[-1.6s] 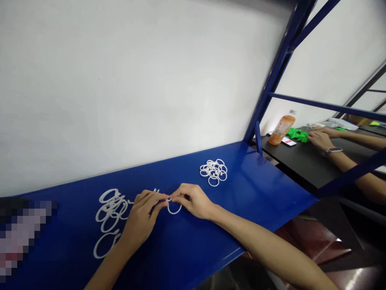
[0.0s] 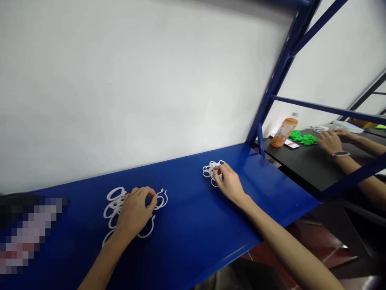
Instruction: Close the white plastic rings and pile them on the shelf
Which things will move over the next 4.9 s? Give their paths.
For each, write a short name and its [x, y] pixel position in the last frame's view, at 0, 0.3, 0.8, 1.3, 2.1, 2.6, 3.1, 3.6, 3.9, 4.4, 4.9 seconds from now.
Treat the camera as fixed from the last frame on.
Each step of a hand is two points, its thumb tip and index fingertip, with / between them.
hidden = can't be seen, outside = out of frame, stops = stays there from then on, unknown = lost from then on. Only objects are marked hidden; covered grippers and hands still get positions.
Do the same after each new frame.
white plastic ring: [160, 200] [167, 212] [179, 195] [182, 194] [173, 210] [178, 208] [224, 167] [224, 167] hidden hidden hidden
white plastic ring: [158, 201] [163, 198] [171, 204] [162, 204] [167, 201] [167, 201] [167, 201] [167, 201] [167, 201] [172, 200] [172, 190]
left hand: [155, 196]/[154, 199] [159, 194]/[155, 201] [170, 198]/[171, 199] [162, 197]/[165, 195] [168, 196]/[168, 197] [170, 197]/[171, 199] [167, 203]/[166, 193] [166, 203]/[165, 201] [161, 196]/[165, 195] [169, 201]/[171, 198] [165, 195]/[163, 197]
right hand: [215, 172]/[213, 171] [170, 200]/[172, 199] [181, 189]/[179, 190] [184, 189]/[179, 187] [175, 203]/[177, 206] [177, 202]/[177, 203] [227, 163]/[225, 163] [227, 161]/[225, 162] [184, 189]/[183, 187] [175, 197]/[176, 200] [173, 196]/[170, 187]

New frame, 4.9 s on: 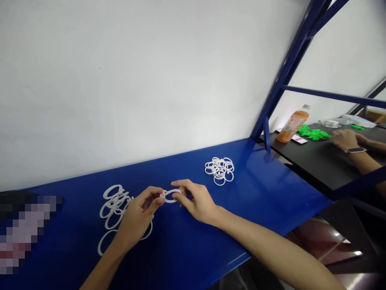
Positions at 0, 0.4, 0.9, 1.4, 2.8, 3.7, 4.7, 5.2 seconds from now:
white plastic ring: [171, 196] [173, 210] [210, 168] [220, 166] hidden hidden hidden hidden
white plastic ring: [144, 229] [144, 229] [144, 229] [147, 226] [188, 190] [228, 163] hidden hidden
white plastic ring: hidden hidden hidden hidden hidden [149, 202] [175, 208] [178, 206]
left hand: [165, 195]/[163, 195] [167, 199]/[165, 202] [147, 203]/[152, 196] [151, 213]/[154, 213] [164, 199]/[162, 192] [148, 196]/[148, 195] [168, 201]/[167, 201] [165, 202]/[166, 195]
right hand: [173, 196]/[170, 185] [172, 204]/[173, 208] [208, 165]/[207, 167] [216, 164]/[216, 165] [185, 186]/[182, 184] [226, 156]/[224, 156] [173, 201]/[175, 201] [178, 199]/[176, 201]

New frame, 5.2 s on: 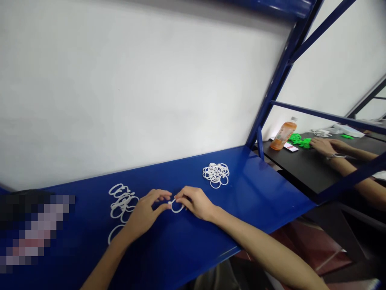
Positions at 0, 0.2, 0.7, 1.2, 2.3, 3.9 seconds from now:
white plastic ring: [177, 205] [203, 172] [219, 165] hidden hidden hidden
white plastic ring: hidden hidden [122, 195] [175, 201] [180, 194] [213, 169]
left hand: [166, 201]/[167, 195] [131, 195]/[129, 192] [126, 190]/[128, 190] [177, 194]/[181, 193] [175, 191]/[173, 192] [141, 192]/[139, 194]
right hand: [177, 198]/[175, 200] [204, 169]/[201, 168] [220, 161]/[218, 161] [199, 172]/[197, 172] [178, 205]/[178, 196] [210, 170]/[209, 170]

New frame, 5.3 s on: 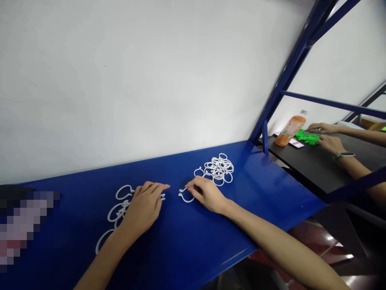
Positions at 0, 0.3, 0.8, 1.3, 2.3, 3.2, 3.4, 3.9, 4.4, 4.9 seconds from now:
white plastic ring: [188, 195] [183, 206] [180, 206] [202, 173] hidden hidden hidden hidden hidden hidden
white plastic ring: hidden hidden hidden [156, 199] [174, 196] [186, 190] [183, 192] [179, 194] [216, 163] [218, 162]
white plastic ring: [124, 193] [124, 193] [124, 193] [124, 193] [124, 193] [124, 193] [124, 193] [124, 193] [124, 193] [131, 186]
left hand: [161, 195]/[171, 188] [178, 199]/[179, 203] [173, 194]/[174, 200] [160, 190]/[161, 183] [175, 195]/[172, 193] [181, 199]/[180, 201] [183, 198]/[183, 203] [176, 198]/[177, 199] [113, 195]/[129, 184] [127, 182]/[124, 188]
right hand: [190, 189]/[185, 190] [182, 201]/[184, 201] [182, 204]/[180, 201] [194, 177]/[194, 179] [179, 199]/[181, 193] [184, 186]/[184, 186] [183, 187]/[184, 190] [185, 193]/[181, 194] [214, 158]/[212, 158] [215, 159]/[213, 159]

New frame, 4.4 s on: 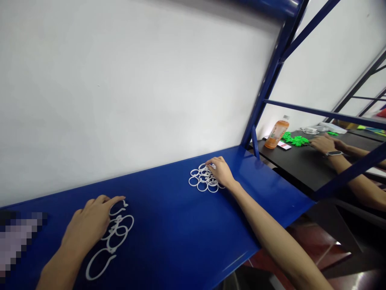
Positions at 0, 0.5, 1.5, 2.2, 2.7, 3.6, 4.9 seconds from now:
white plastic ring: [118, 207] [124, 200] [178, 219] [175, 200] [195, 179] hidden hidden
white plastic ring: hidden hidden hidden hidden [140, 200] [171, 205] [215, 168]
left hand: [106, 211]/[122, 198] [120, 196]/[117, 202] [175, 208]/[175, 207] [173, 211]/[175, 214] [144, 200]/[146, 196] [169, 210]/[169, 213] [130, 210]/[129, 210]
right hand: [208, 165]/[206, 165] [209, 166]/[207, 166] [177, 215]/[178, 219] [179, 208]/[173, 203] [193, 181]/[191, 182] [177, 211]/[173, 209] [212, 165]/[210, 165]

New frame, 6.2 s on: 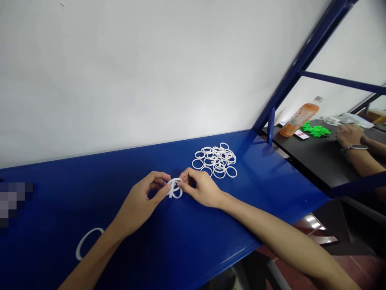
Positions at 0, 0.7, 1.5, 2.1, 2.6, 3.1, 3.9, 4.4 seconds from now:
white plastic ring: [176, 186] [190, 173] [182, 187] [175, 205] [181, 171] [224, 150] hidden hidden
white plastic ring: [172, 188] [161, 195] [162, 192] [162, 190] [162, 190] [162, 190] [155, 191] [155, 189]
left hand: [171, 186]/[168, 179] [169, 193]/[173, 190] [177, 194]/[180, 193] [167, 191]/[174, 195] [171, 191]/[175, 179] [156, 195]/[170, 184] [154, 184]/[159, 183] [171, 189]/[173, 187]
right hand: [177, 185]/[179, 184] [195, 167]/[193, 166] [184, 185]/[183, 181] [179, 199]/[179, 201] [191, 174]/[189, 174] [224, 148]/[221, 148] [178, 204]/[176, 196] [175, 205]/[176, 188]

